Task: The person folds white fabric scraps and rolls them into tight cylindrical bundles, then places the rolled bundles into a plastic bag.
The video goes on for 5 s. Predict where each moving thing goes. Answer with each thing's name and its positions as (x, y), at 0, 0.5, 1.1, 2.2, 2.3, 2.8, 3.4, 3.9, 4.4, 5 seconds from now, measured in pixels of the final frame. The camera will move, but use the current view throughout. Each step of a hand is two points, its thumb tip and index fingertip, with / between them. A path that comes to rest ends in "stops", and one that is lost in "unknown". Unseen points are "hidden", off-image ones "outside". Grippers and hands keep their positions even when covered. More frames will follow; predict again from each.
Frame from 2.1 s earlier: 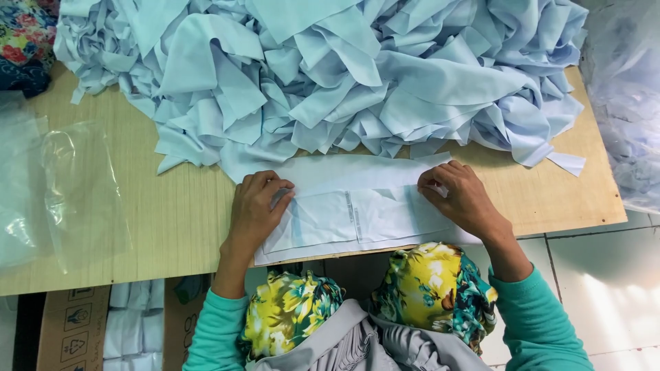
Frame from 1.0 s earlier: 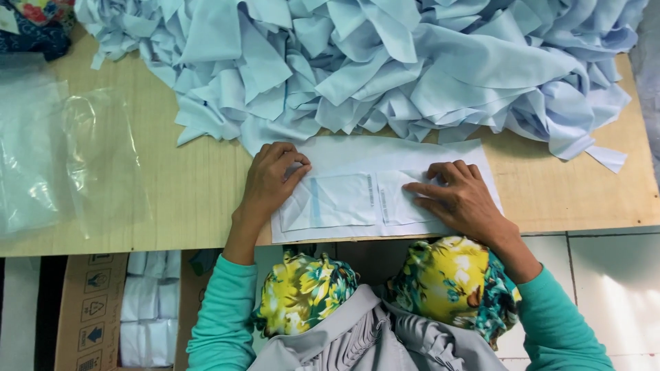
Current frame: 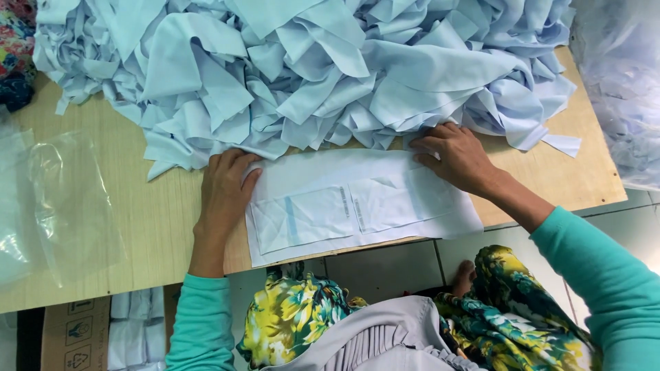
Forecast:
layered white fabric scraps with a dark edge line: (358, 203) (356, 204) (356, 216) (357, 217) (359, 217) (359, 219) (359, 214) stops
left hand: (257, 169)/(254, 159) (254, 176)/(252, 173) (255, 221)/(255, 216) (257, 235)/(257, 230) (258, 236)/(259, 233) (259, 246)/(260, 242) (363, 206)/(371, 199) (404, 208)/(419, 200) (411, 213)/(429, 199) (427, 224)/(431, 199)
right hand: (420, 155)/(413, 145) (419, 158)/(412, 148) (429, 191)/(418, 190) (444, 194)/(434, 193) (446, 193)/(434, 193) (448, 194)/(435, 194) (450, 199)/(435, 196) (473, 210)/(462, 201) (466, 232)/(466, 223) (466, 203)/(473, 210)

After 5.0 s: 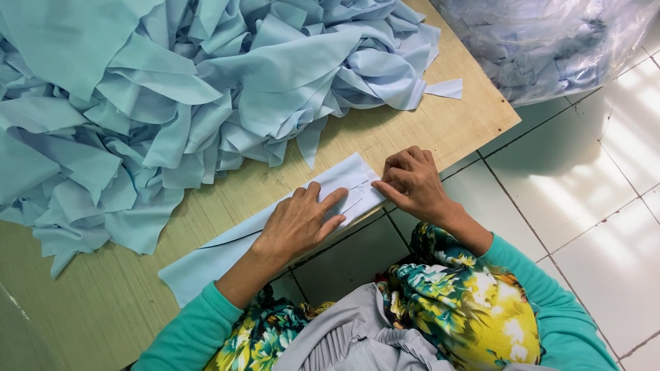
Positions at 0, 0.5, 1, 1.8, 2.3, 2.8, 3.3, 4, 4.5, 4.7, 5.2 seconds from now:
right hand: (375, 182)/(386, 186) (370, 176)/(382, 176) (358, 179)/(374, 176) (357, 176)/(349, 154) (345, 187)/(339, 145) (378, 177)/(378, 148) (371, 193)/(375, 184) (366, 177)/(372, 160) (356, 183)/(352, 178) (348, 188)/(341, 152) (363, 179)/(361, 128)

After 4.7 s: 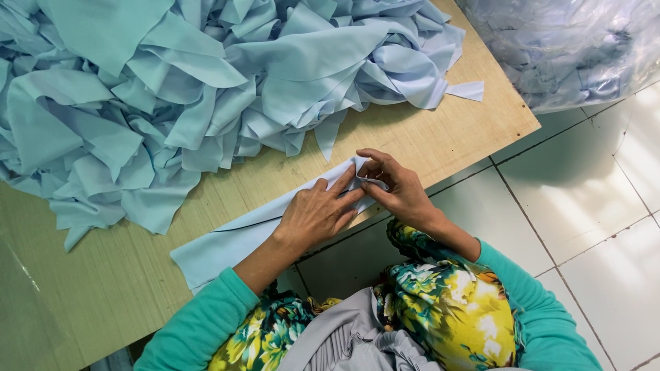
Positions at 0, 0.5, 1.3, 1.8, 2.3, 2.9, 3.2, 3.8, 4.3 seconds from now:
left hand: (354, 211)/(366, 187) (355, 211)/(363, 190) (356, 212)/(355, 156) (356, 213)/(354, 164) (359, 215)/(345, 165) (361, 211)/(344, 165) (354, 191)/(343, 169) (343, 177)/(350, 164) (331, 173)/(338, 174)
right hand: (365, 185)/(361, 148) (382, 177)/(383, 125) (368, 202)/(366, 142) (372, 202)/(362, 148) (372, 203)/(359, 205) (364, 201)/(370, 179) (362, 208)/(381, 197) (369, 202)/(379, 200) (365, 210)/(356, 210)

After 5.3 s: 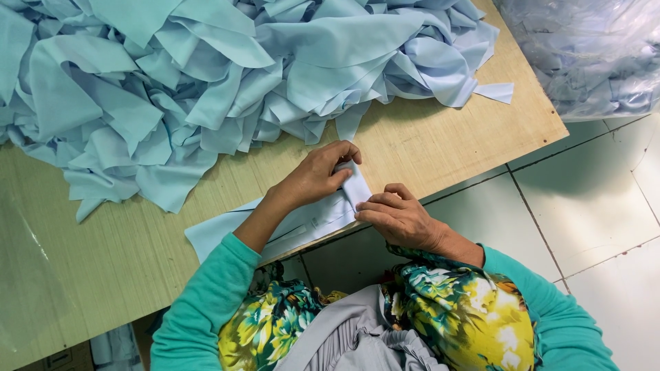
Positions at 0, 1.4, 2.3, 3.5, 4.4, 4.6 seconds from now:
layered white fabric scraps with a dark edge line: (297, 215) (314, 206) (309, 198) (311, 197) (322, 191) (322, 191)
left hand: (350, 172)/(358, 162) (356, 148)/(359, 139) (340, 219)/(336, 173) (298, 187)/(304, 178) (318, 171)/(336, 149) (316, 170)/(337, 147)
right hand: (369, 216)/(354, 214) (378, 172)/(376, 151) (379, 163)/(368, 148) (380, 162)/(370, 146) (382, 138)/(367, 129) (383, 138)/(368, 129)

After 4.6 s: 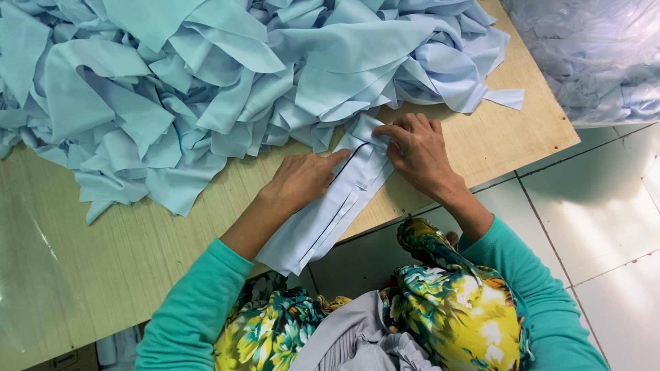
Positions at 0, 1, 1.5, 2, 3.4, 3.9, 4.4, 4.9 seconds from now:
left hand: (326, 174)/(348, 151) (329, 183)/(360, 156) (339, 177)/(356, 162) (345, 174)/(361, 159) (341, 177)/(356, 165) (337, 176)/(354, 164) (317, 166)/(329, 154) (332, 203)/(331, 168)
right hand: (394, 142)/(379, 133) (382, 150)/(365, 131) (378, 161)/(364, 138) (376, 163)/(359, 142) (390, 150)/(376, 141) (363, 161)/(373, 150) (366, 160)/(371, 152) (369, 150)/(375, 145)

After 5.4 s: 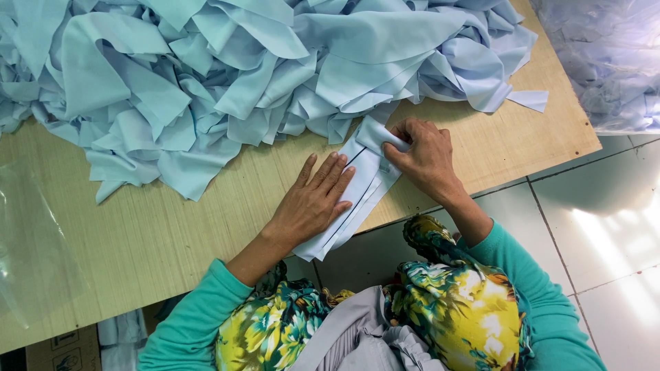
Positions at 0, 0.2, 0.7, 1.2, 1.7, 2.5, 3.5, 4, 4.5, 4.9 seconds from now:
layered white fabric scraps with a dark edge line: (355, 183) (356, 183) (355, 185) (349, 188) (347, 192) (345, 194) (340, 194) (346, 190) (352, 183) (354, 180)
left hand: (353, 203)/(354, 169) (355, 200)/(356, 169) (358, 171)/(362, 151) (366, 179)/(363, 152) (359, 184)/(359, 164) (348, 158)/(348, 149) (331, 159)/(335, 149) (336, 208)/(341, 174) (352, 217)/(356, 179) (364, 215)/(364, 176)
right hand: (383, 147)/(393, 140) (383, 146)/(393, 140) (383, 146)/(393, 139) (379, 154)/(383, 148) (375, 169)/(371, 158) (394, 183)/(372, 172) (356, 167)/(373, 159) (360, 162)/(372, 155) (360, 151)/(371, 142) (357, 148)/(367, 137)

